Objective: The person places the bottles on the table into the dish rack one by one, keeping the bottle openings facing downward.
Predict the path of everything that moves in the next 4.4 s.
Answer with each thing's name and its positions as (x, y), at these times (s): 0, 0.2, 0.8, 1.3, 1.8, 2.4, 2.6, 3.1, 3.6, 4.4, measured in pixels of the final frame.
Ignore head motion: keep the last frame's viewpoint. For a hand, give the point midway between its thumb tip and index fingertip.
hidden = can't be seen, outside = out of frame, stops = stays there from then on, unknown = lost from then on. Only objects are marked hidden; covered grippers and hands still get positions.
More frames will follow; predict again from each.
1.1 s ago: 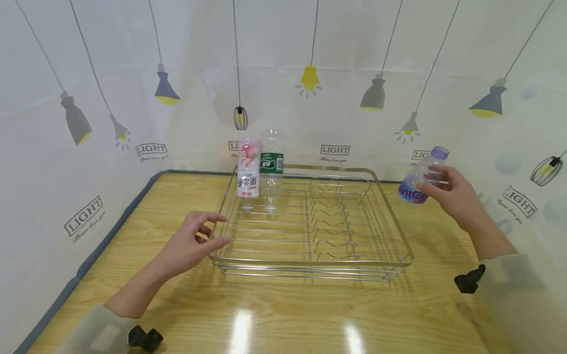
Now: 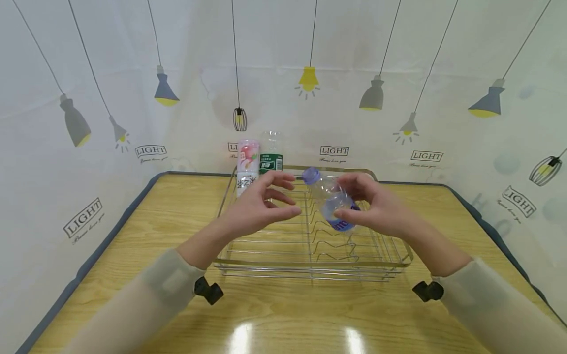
clear plastic bottle with blue and purple label: (331, 200) (323, 207) (318, 207) (313, 200) (312, 202) (302, 191) (301, 190) (301, 189) (299, 187) (295, 150)
left hand: (298, 194) (307, 196) (303, 205) (291, 208) (303, 202) (297, 189) (296, 188) (295, 188) (290, 190) (236, 213)
right hand: (334, 198) (325, 205) (326, 201) (333, 190) (324, 185) (315, 180) (308, 183) (305, 174) (303, 168) (301, 134)

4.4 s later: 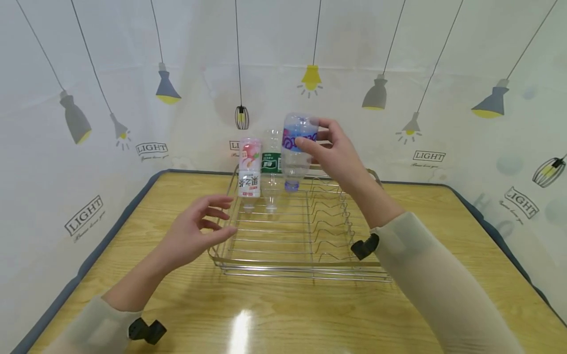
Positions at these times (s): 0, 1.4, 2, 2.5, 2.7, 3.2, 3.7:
clear plastic bottle with blue and purple label: (298, 149) (289, 145) (296, 168) (297, 175) stops
left hand: (238, 212) (236, 229) stops
right hand: (304, 133) (297, 132) (300, 152) stops

